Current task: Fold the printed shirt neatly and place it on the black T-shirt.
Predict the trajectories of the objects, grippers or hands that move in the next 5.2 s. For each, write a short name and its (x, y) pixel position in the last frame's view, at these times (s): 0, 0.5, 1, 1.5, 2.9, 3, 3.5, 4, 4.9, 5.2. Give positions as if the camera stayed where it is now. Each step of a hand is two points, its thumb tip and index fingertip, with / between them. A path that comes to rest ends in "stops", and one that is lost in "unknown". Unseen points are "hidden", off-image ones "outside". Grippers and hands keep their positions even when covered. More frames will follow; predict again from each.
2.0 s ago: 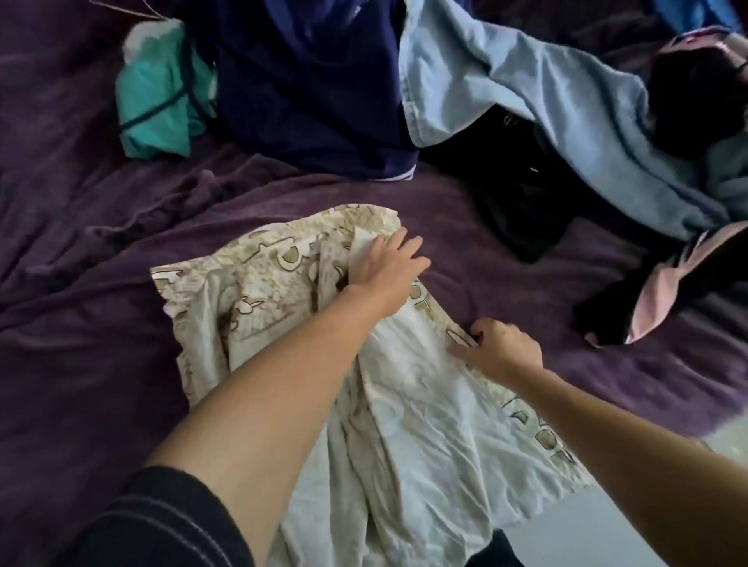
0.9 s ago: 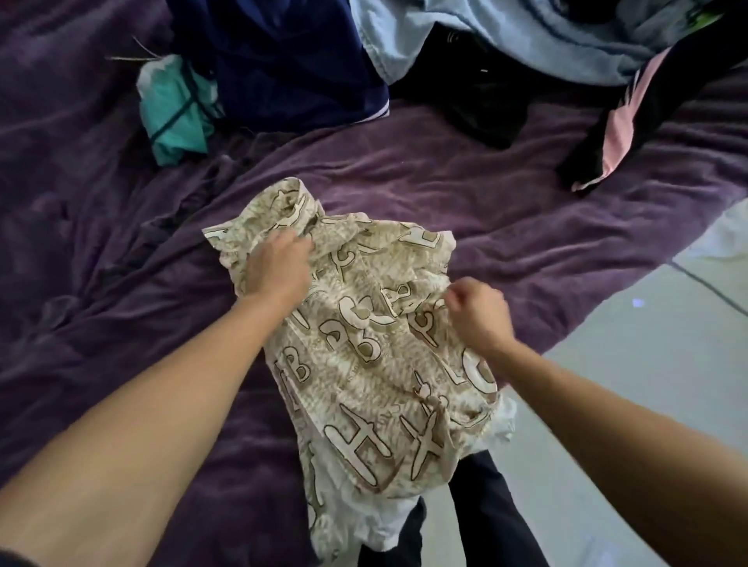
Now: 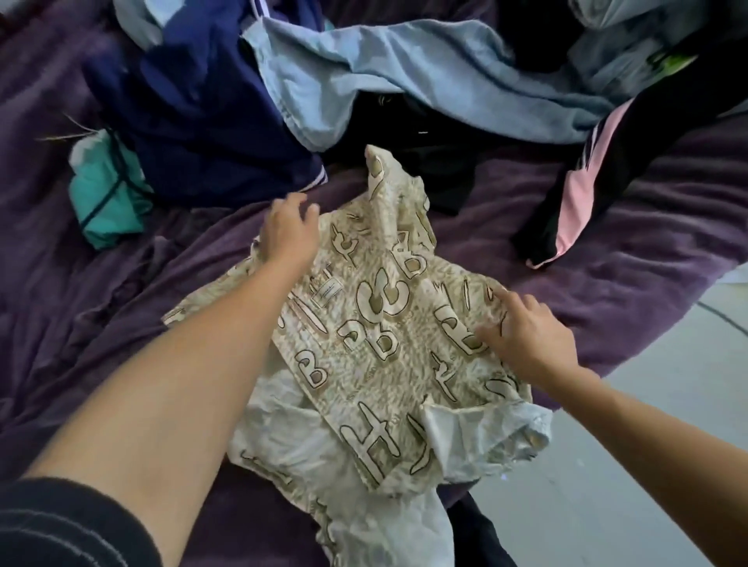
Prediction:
beige letter-printed shirt: (368, 345) (347, 378) (351, 405) (330, 396) (296, 335) (321, 338) (320, 340) (329, 317) (310, 344) (317, 333)
left hand: (313, 205)/(304, 197) (237, 376)/(244, 319) (275, 394)/(283, 365) (176, 332)/(162, 333) (148, 291)/(148, 276) (170, 310)/(150, 298) (171, 281)/(191, 264) (210, 244)/(154, 210) (195, 386)/(189, 377) (326, 453)/(314, 444)
right hand: (473, 324)/(496, 293) (435, 456)/(453, 457) (484, 533)/(492, 530) (289, 274)/(301, 271) (227, 242)/(230, 238) (221, 334)/(228, 317) (325, 325)/(323, 340) (356, 279)/(362, 279) (401, 359)/(391, 364) (412, 438)/(418, 409)

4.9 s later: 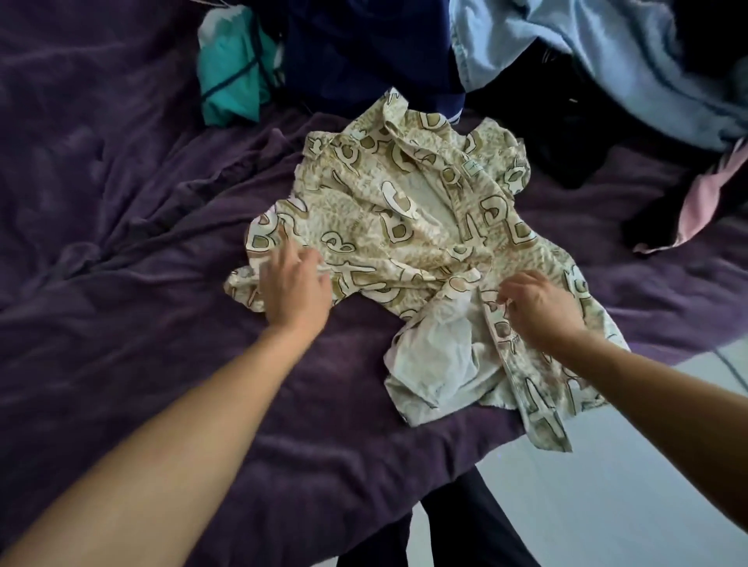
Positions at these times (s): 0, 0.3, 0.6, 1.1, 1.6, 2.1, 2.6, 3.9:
beige letter-printed shirt: (438, 263) (435, 259) (463, 277) (469, 293) (508, 320) (492, 319) (493, 307) (450, 291)
left hand: (322, 272)/(317, 262) (417, 368)/(401, 360) (468, 384)/(473, 372) (463, 434)/(461, 391) (438, 496)/(417, 471) (436, 432)/(386, 440) (547, 465)/(543, 461) (283, 280)/(257, 291)
right hand: (515, 301)/(500, 304) (501, 374)/(510, 351) (556, 346)/(566, 369) (617, 386)/(612, 347) (651, 357)/(656, 354) (570, 396)/(569, 372) (603, 359)/(587, 351) (393, 310)/(387, 282)

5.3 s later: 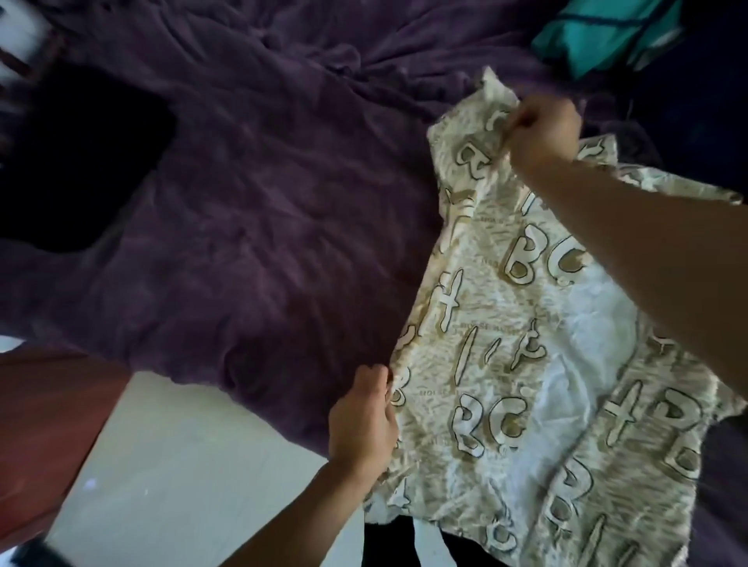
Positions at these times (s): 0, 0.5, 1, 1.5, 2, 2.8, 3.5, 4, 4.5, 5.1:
beige letter-printed shirt: (549, 333) (579, 356) (585, 375) (577, 384) (604, 416) (606, 387) (556, 363) (538, 349) (546, 362) (531, 420)
left hand: (394, 415)/(391, 392) (429, 475)/(458, 427) (441, 534)/(468, 466) (442, 524)/(461, 497) (699, 378)/(692, 378) (693, 248)/(696, 255) (637, 213)/(644, 208) (543, 301)/(583, 275) (489, 512)/(499, 490) (379, 548)/(409, 535)
right hand: (523, 134)/(500, 131) (562, 187)/(546, 175) (529, 246)/(529, 208) (586, 383)/(602, 343) outside (694, 400)/(728, 373) (556, 529)/(593, 522) (484, 512)/(475, 499) outside/(538, 555) outside

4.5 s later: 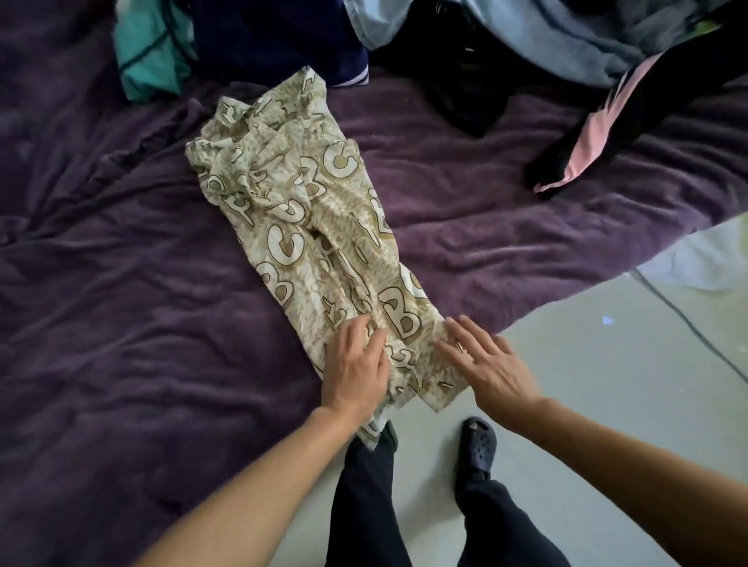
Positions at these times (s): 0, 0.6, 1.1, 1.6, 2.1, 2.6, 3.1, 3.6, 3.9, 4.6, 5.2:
beige letter-printed shirt: (321, 246) (344, 281) (329, 257) (316, 234) (319, 233) (319, 230) (283, 149) (269, 137) (275, 158) (275, 159) (144, 193)
left hand: (387, 352)/(383, 335) (378, 457)/(389, 427) (273, 308)/(281, 312) (280, 310)/(265, 293) (324, 302)/(302, 270) (271, 347)/(303, 287) (201, 181)/(213, 186) (188, 102)/(167, 89) (250, 174)/(224, 148) (252, 141)/(232, 142) (105, 221)/(98, 212)
right hand: (486, 376)/(441, 337) (476, 388)/(445, 374) (418, 266)/(431, 271) (415, 234)/(419, 213) (377, 272)/(370, 241) (430, 265)/(392, 252) (337, 115)/(343, 117) (265, 65)/(259, 31) (300, 147)/(297, 116) (279, 133)/(289, 115) (171, 152)/(175, 128)

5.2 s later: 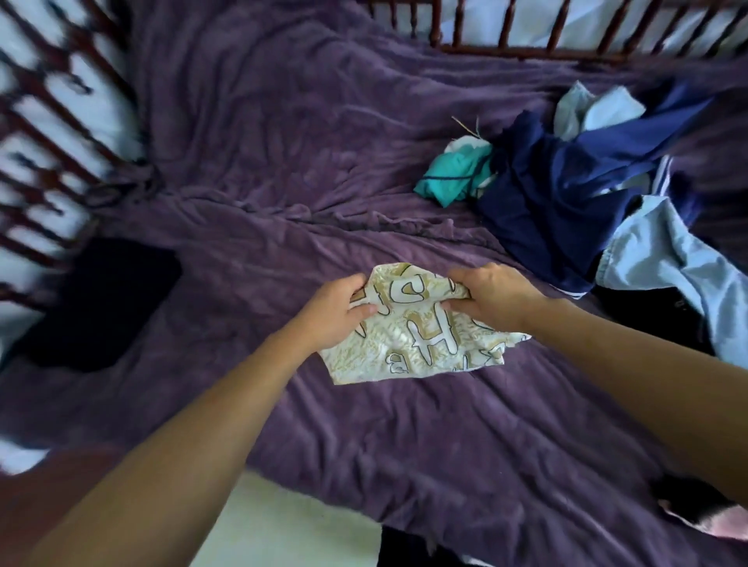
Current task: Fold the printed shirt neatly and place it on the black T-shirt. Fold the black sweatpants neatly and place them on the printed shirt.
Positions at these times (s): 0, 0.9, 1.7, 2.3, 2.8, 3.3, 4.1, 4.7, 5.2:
beige letter-printed shirt: (415, 327) (1, 358) (91, 301) (115, 310) (117, 310) (111, 290) stops
black sweatpants with pink stripes: (707, 509) (707, 509) (707, 509) (707, 509) (707, 509) (707, 509) (707, 509) (707, 509) outside
left hand: (376, 307)/(376, 297) outside (3, 304)/outside (104, 335)/(88, 310) (101, 264)/(102, 248) (125, 307)/(136, 304) (439, 553)/(450, 521) outside outside
right hand: (438, 301)/(448, 285) outside (50, 232)/(44, 217) (107, 280)/(110, 258) (108, 314)/(129, 289) (188, 354)/(210, 347) outside outside outside

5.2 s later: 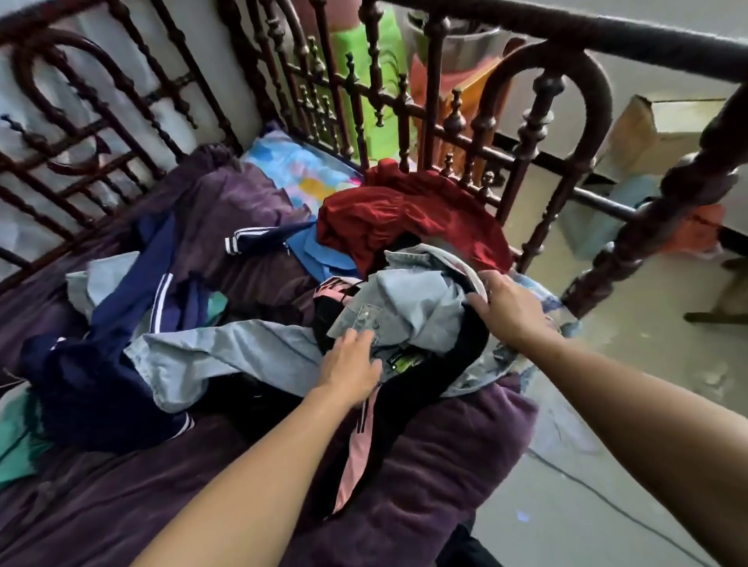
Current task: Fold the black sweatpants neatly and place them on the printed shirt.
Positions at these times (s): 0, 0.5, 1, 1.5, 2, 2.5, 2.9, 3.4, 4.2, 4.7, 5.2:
black sweatpants with pink stripes: (450, 357) (450, 300) (336, 288) (295, 425) (335, 421) (331, 426) (290, 501) outside outside outside outside
light blue denim jacket: (403, 310) (393, 300) (269, 367) (162, 489) (170, 496) (170, 496) (170, 496) (170, 496) (133, 496) (134, 458) (129, 495)
left hand: (379, 357)/(371, 333) (341, 298)/(343, 295) (95, 397)/(98, 405) (55, 542)/(66, 538) outside outside outside outside outside outside outside
right hand: (469, 295)/(481, 276) (471, 208)/(473, 219) (236, 102)/(259, 137) (177, 464)/(193, 461) (347, 502)/(336, 482) (275, 496)/(274, 502) outside outside (109, 517)/(108, 509) (112, 457)/(94, 431) outside/(66, 556)

